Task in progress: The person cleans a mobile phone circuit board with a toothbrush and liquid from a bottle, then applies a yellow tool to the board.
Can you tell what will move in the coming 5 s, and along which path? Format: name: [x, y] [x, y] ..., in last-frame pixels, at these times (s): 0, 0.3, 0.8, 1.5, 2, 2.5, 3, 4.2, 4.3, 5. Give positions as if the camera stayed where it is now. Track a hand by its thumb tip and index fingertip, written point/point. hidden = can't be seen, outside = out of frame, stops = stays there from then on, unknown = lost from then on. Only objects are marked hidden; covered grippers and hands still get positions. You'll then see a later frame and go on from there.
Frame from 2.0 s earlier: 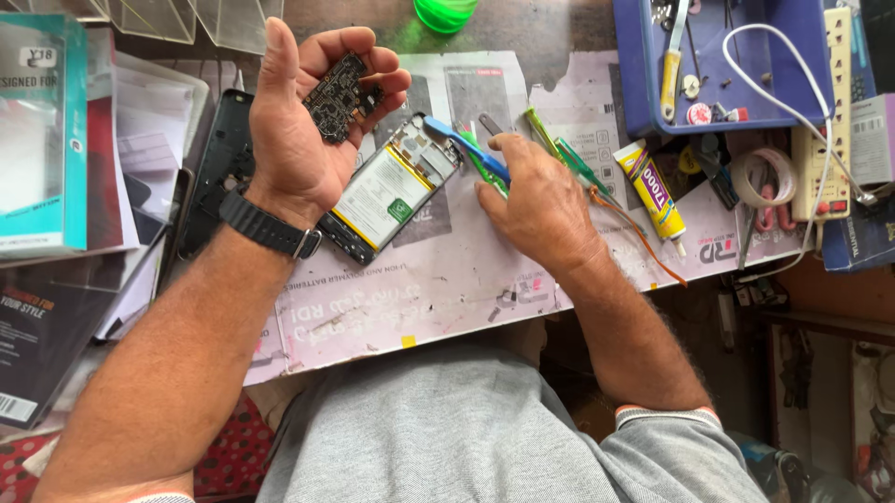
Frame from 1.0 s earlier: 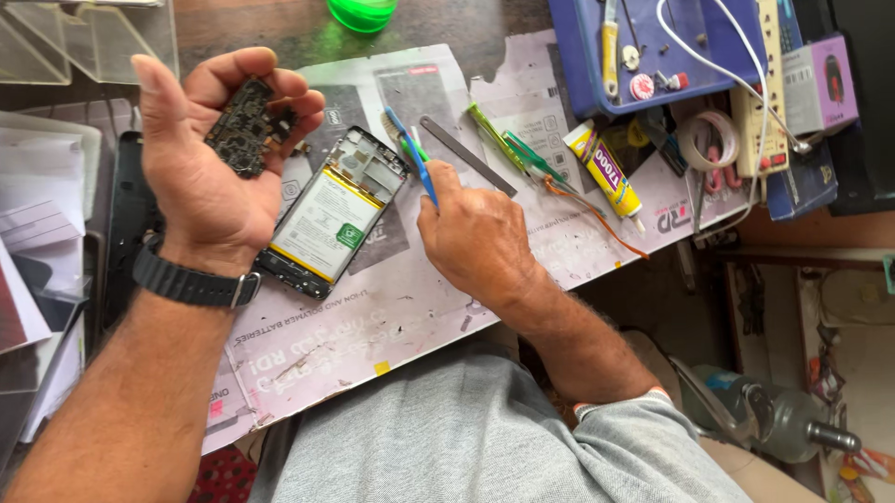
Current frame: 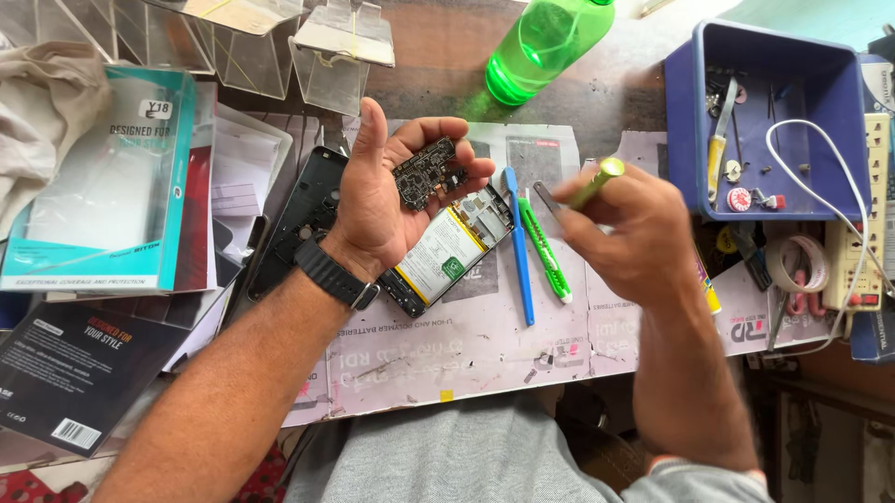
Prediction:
black phone circuit board: [425, 173] [416, 163] stops
yellow-green precision screwdriver: [589, 190] [515, 146] [461, 204] [455, 192] [457, 190] [459, 192] [472, 186] [474, 184] [475, 188] [448, 195]
left hand: [356, 107]/[457, 129] [351, 89]/[443, 112] [341, 94]/[439, 116] [349, 100]/[447, 127] stops
right hand: [564, 213]/[563, 187] [497, 149]/[500, 131] [450, 202]/[454, 175] [443, 199]/[445, 173] [444, 200]/[447, 174] [447, 198]/[451, 174] [459, 186]/[464, 166] [459, 186]/[465, 167] [457, 189]/[463, 170] [435, 208]/[440, 179]

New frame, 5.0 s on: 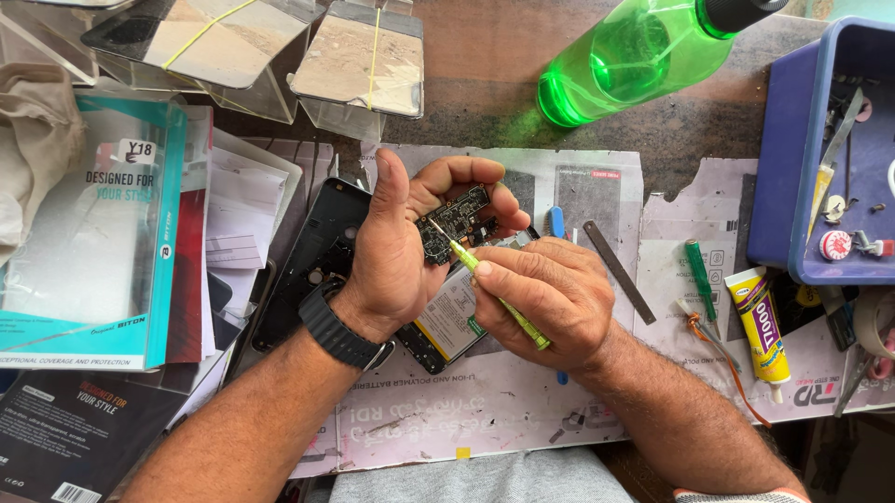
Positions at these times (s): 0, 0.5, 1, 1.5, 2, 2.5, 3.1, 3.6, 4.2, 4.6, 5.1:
black phone circuit board: [452, 224] [452, 224] [453, 224] [453, 223] [453, 225] [457, 231] [460, 237] [446, 224] [436, 217] stops
blue toothbrush: [559, 293] [559, 293] [559, 293] [559, 293] [559, 293] [559, 293] [559, 293] [556, 295] [515, 210] stops
yellow-green precision screwdriver: [491, 285] [502, 278] [489, 284] [499, 277] [518, 272] [521, 267] [608, 247] [656, 209] stops
left hand: [373, 154]/[495, 174] [371, 156]/[493, 175] [372, 156]/[493, 177] [373, 157]/[494, 176] [372, 155]/[492, 174] [381, 160]/[499, 179] [379, 170]/[494, 186] [369, 156]/[483, 167] [359, 144]/[479, 155] [357, 152]/[473, 147] [353, 156]/[471, 149]
right hand: [473, 286]/[483, 265] [484, 274]/[492, 258] [473, 289]/[482, 269] [485, 274]/[494, 259] [500, 261]/[511, 251] [510, 259]/[524, 254] [609, 259]/[597, 249] [541, 296]/[556, 279] [504, 206]/[479, 187] [505, 217]/[467, 188] [501, 220]/[467, 194]

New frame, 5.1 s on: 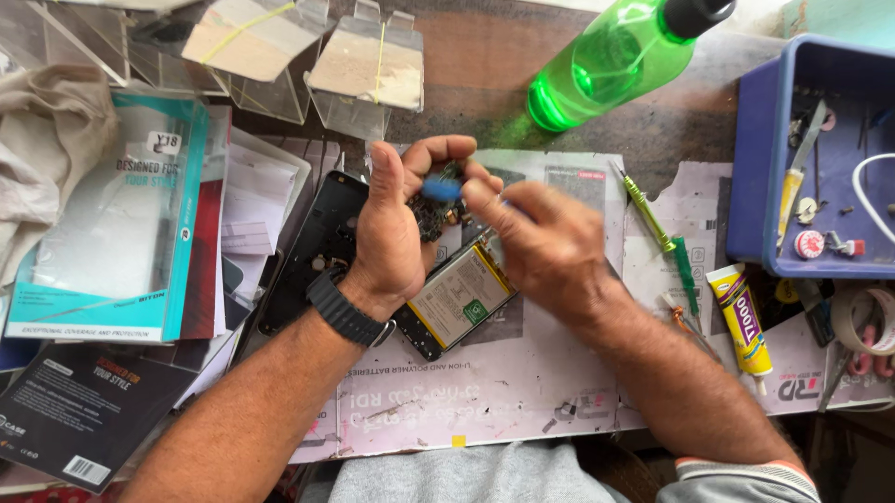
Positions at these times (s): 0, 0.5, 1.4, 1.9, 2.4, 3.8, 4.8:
blue toothbrush: [506, 205] [507, 215] [511, 199] [496, 217] [495, 214] [508, 199] [519, 191]
right hand: [499, 212]/[468, 185] [501, 223]/[468, 202] [504, 208]/[483, 176] [489, 223]/[464, 193] [485, 227]/[461, 196] [506, 210]/[477, 172] [518, 205]/[481, 168]

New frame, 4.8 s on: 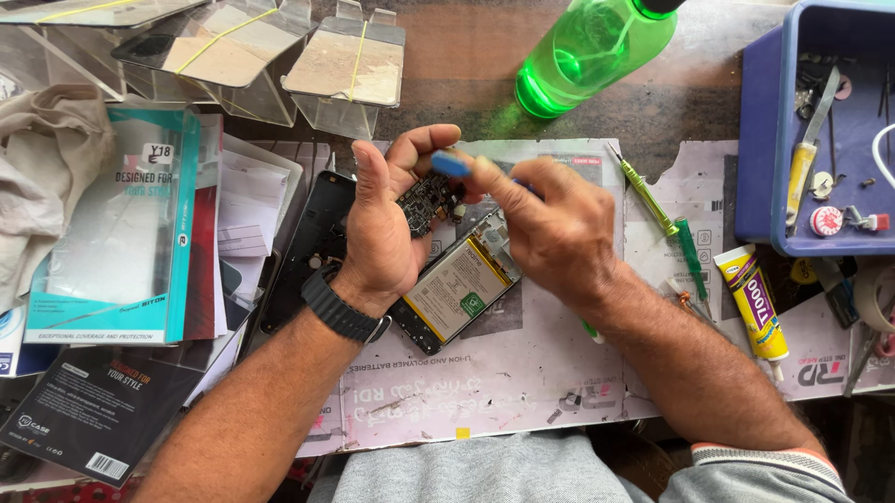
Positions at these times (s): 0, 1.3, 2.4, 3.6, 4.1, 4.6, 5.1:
blue toothbrush: [512, 184] [505, 177] [491, 197] [487, 204] [498, 187] [474, 210] [488, 184]
right hand: [510, 199]/[466, 163] [508, 189]/[477, 155] [486, 218]/[458, 190] [485, 215]/[457, 189] [498, 201]/[477, 165] [485, 217]/[456, 186] [503, 197]/[483, 166]

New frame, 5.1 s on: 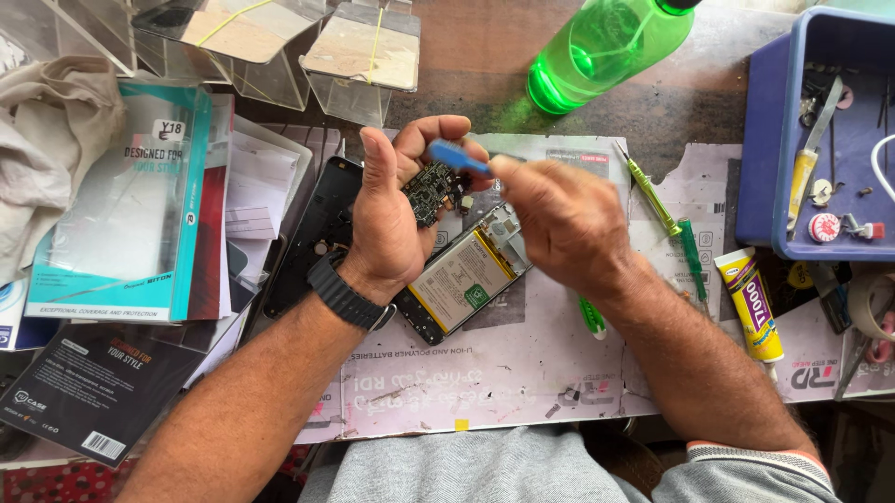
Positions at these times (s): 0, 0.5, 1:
blue toothbrush: [501, 173] [496, 180] [490, 198]
right hand: [514, 188]/[498, 154] [510, 198]/[478, 169] [507, 203]/[479, 175]

